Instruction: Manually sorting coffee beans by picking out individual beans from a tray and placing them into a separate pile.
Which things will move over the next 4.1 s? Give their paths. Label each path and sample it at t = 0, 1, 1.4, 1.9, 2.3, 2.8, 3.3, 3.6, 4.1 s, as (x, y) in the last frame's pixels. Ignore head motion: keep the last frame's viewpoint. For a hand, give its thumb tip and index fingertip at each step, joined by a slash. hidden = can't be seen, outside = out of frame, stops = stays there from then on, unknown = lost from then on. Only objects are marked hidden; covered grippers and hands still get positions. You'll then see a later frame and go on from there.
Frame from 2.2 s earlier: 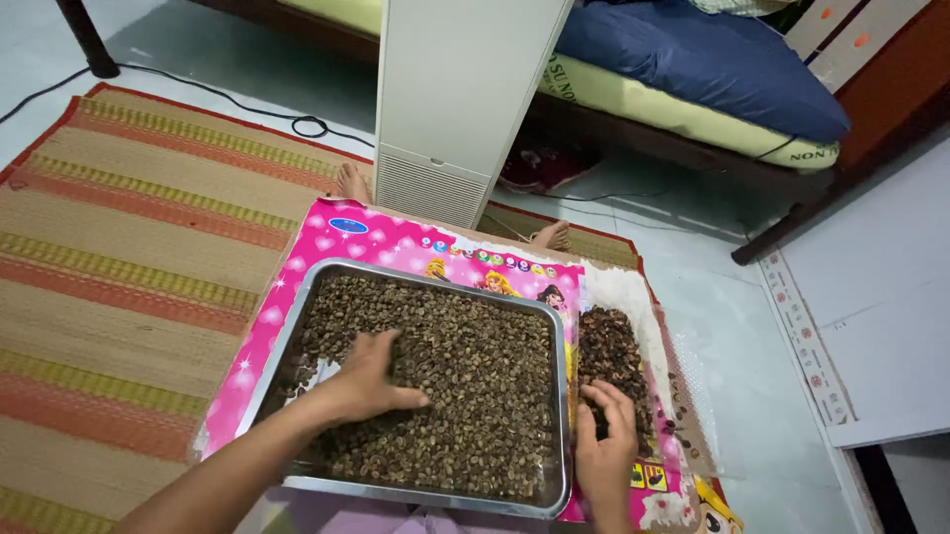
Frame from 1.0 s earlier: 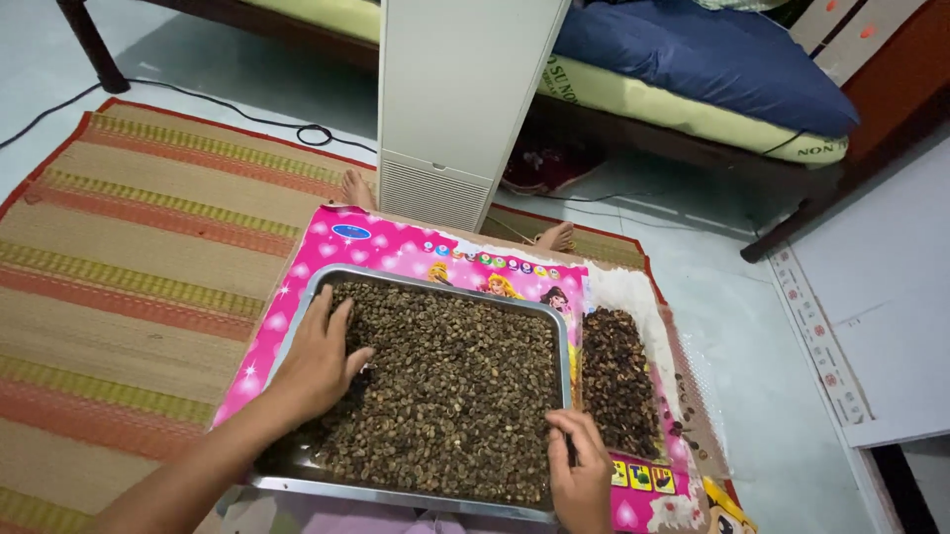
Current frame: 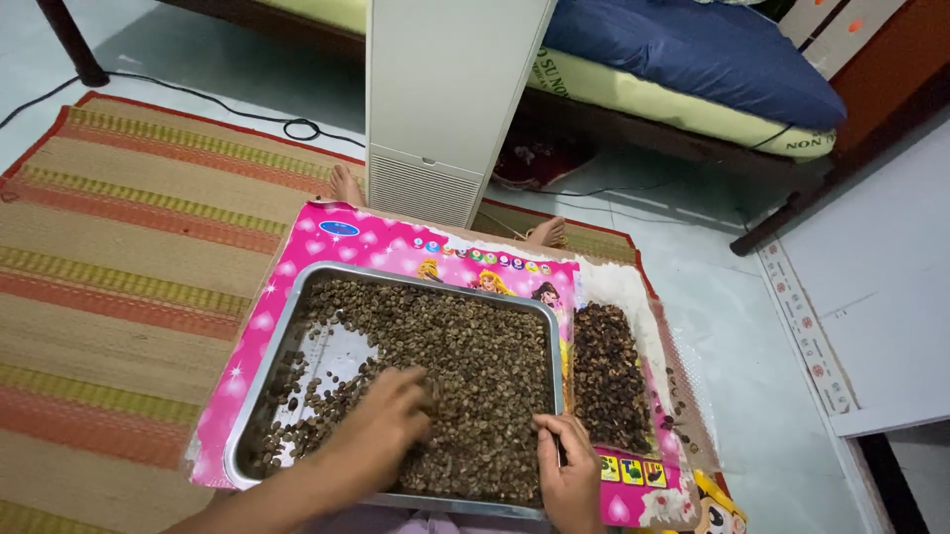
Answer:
left hand: (413, 433)/(423, 435) (387, 427)/(394, 416) (415, 393)/(429, 387) (425, 444)/(428, 441) (429, 438)/(419, 430) (410, 407)/(417, 419) (444, 472)/(445, 462) (437, 466)/(437, 465) (394, 399)/(391, 400)
right hand: (542, 437)/(536, 423) (491, 423)/(485, 405) (481, 420)/(471, 416) (503, 413)/(499, 410) (495, 484)/(468, 471) (503, 463)/(487, 458) (499, 482)/(482, 481) (517, 447)/(509, 441) (527, 412)/(509, 410)

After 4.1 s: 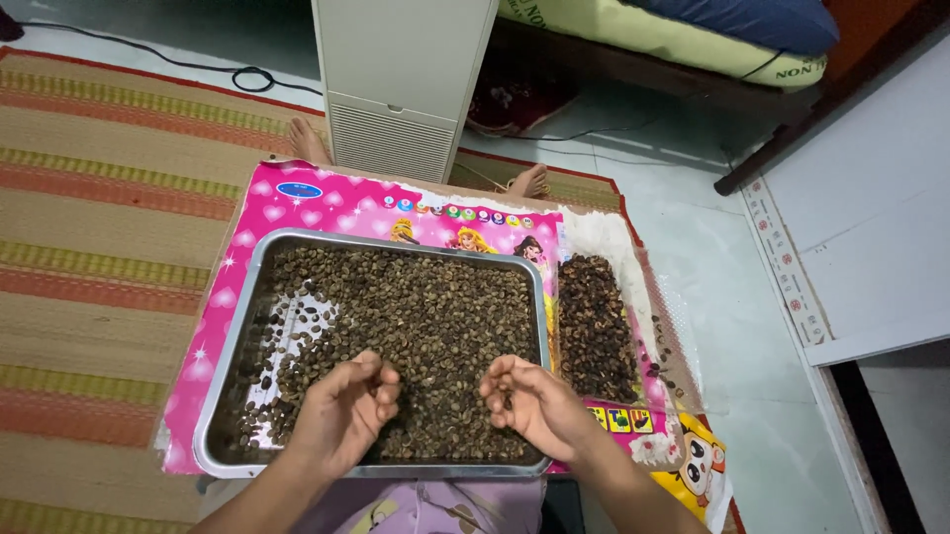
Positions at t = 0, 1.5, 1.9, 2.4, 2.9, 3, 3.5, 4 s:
left hand: (372, 369)/(369, 370) (443, 435)/(449, 439) (447, 369)/(423, 411) (438, 399)/(445, 396) (408, 396)/(410, 393) (400, 387)/(405, 385) (432, 344)/(433, 338) (403, 339)/(402, 339)
right hand: (513, 372)/(494, 371) (519, 443)/(514, 423) (531, 401)/(518, 415) (499, 433)/(486, 412) (485, 433)/(482, 421) (496, 419)/(494, 413) (488, 344)/(482, 338) (507, 332)/(497, 332)

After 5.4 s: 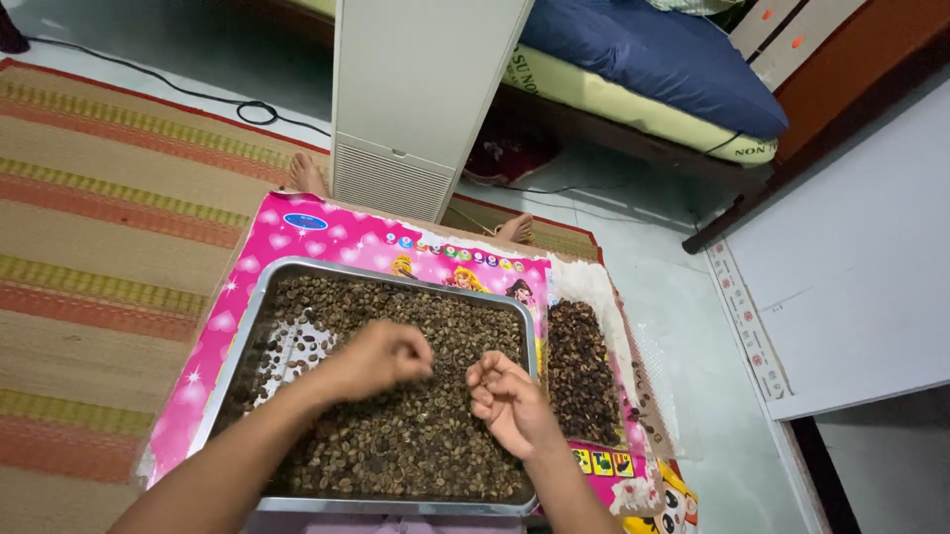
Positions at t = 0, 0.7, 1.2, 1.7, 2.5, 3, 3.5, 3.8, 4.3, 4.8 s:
left hand: (426, 370)/(429, 370) (395, 318)/(398, 329) (312, 297)/(310, 292) (370, 367)/(359, 364) (364, 319)/(355, 311) (352, 305)/(344, 303) (349, 301)/(341, 293) (338, 303)/(331, 301) (365, 322)/(355, 323) (345, 285)/(339, 316)
right hand: (489, 386)/(488, 367) (497, 362)/(493, 356) (425, 318)/(424, 303) (443, 409)/(433, 382) (404, 302)/(394, 295) (428, 339)/(414, 334) (416, 464)/(384, 455) (416, 293)/(411, 286) (386, 311)/(387, 306) (438, 274)/(427, 267)

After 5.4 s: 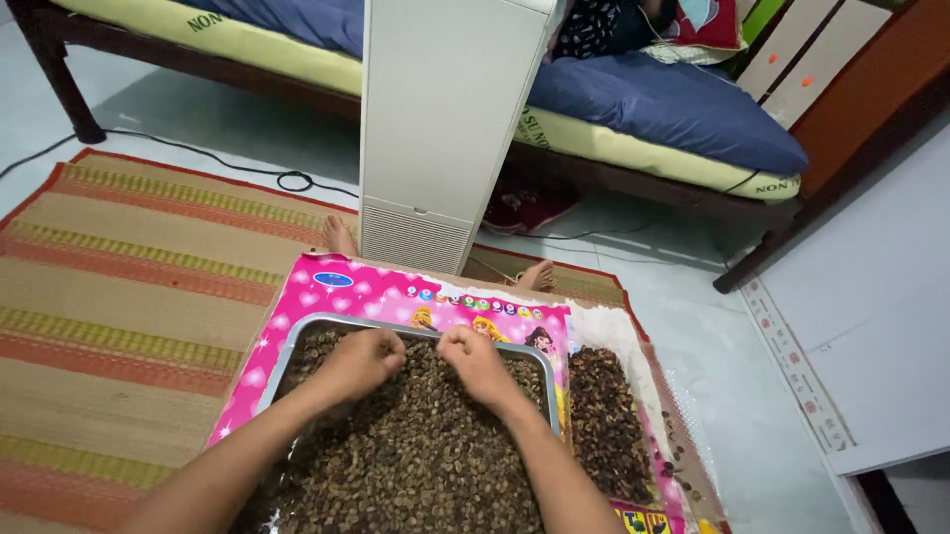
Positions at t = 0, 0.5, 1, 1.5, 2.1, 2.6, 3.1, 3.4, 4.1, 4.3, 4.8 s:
left hand: (398, 359)/(396, 358) (404, 363)/(397, 363) (386, 312)/(388, 340) (406, 343)/(415, 334) (404, 367)/(401, 364) (406, 375)/(402, 369) (398, 390)/(394, 381) (383, 362)/(378, 363) (395, 348)/(395, 366) (418, 392)/(420, 384) (407, 364)/(400, 382)
right hand: (439, 348)/(437, 352) (428, 372)/(424, 364) (471, 318)/(461, 328) (448, 340)/(436, 341) (492, 350)/(493, 351) (442, 413)/(445, 406) (480, 359)/(466, 366) (435, 398)/(427, 389) (440, 403)/(444, 395) (447, 381)/(449, 387) (445, 388)/(439, 383)

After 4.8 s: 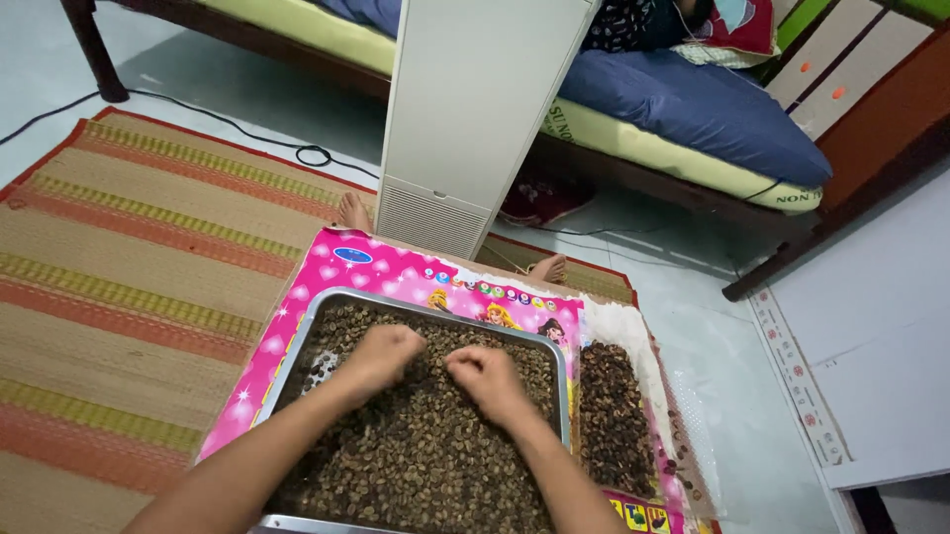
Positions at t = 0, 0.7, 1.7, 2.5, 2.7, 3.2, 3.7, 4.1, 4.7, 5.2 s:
small handful of dark coffee beans: hidden hidden hidden hidden (403, 367) (426, 361) (448, 356) (465, 351) hidden hidden
left hand: (418, 343)/(410, 360) (397, 424)/(393, 410) (321, 379)/(334, 394) (305, 371)/(306, 368) (305, 352)/(314, 357) (327, 366)/(330, 373) (325, 357)/(333, 348) (465, 312)/(471, 314) (353, 411)/(342, 364) (442, 418)/(425, 365)
right hand: (454, 369)/(449, 364) (481, 353)/(480, 361) (425, 382)/(423, 393) (385, 350)/(383, 362) (397, 338)/(383, 347) (366, 363)/(359, 354) (378, 345)/(370, 349) (469, 338)/(457, 334) (672, 396)/(642, 382) (612, 445)/(598, 431)

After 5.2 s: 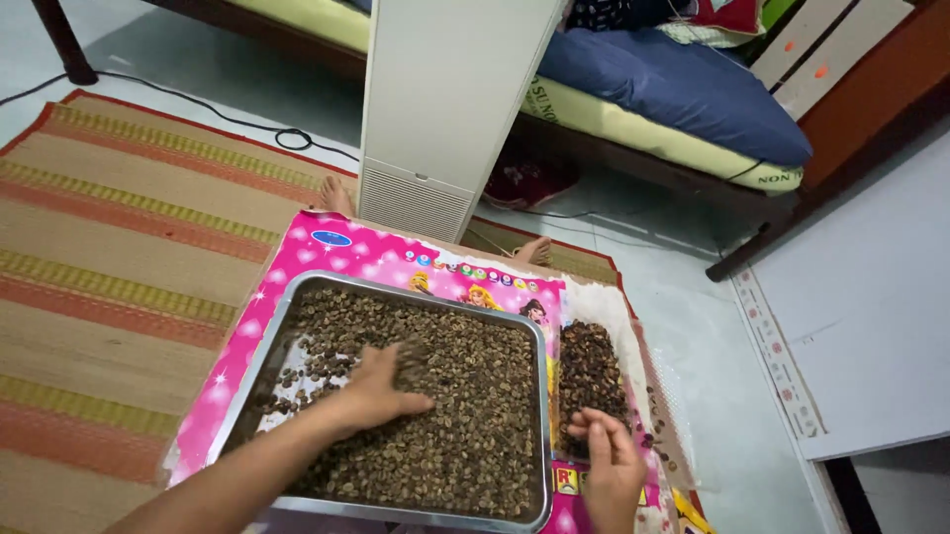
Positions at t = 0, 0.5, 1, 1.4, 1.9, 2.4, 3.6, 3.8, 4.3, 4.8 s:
mass of greenish-brown coffee beans: (416, 399) (421, 388) (427, 394) (434, 389) (410, 390) (409, 395) (411, 404) (409, 402) (410, 408) (406, 399)
left hand: (427, 405)/(409, 353) (399, 414)/(396, 383) (409, 391)/(368, 347) (443, 358)/(445, 341) (390, 359)/(393, 337) (374, 464)/(390, 365) (386, 408)/(399, 369) (325, 482)/(342, 367) (405, 410)/(433, 361) (325, 502)/(338, 400)
right hand: (595, 429)/(582, 415) (577, 451)/(568, 438) (518, 459)/(529, 421) (459, 461)/(470, 402) (458, 431)/(445, 376) (445, 478)/(440, 392) (489, 406)/(473, 366) (483, 470)/(487, 370) (458, 407)/(438, 352) (485, 508)/(485, 436)

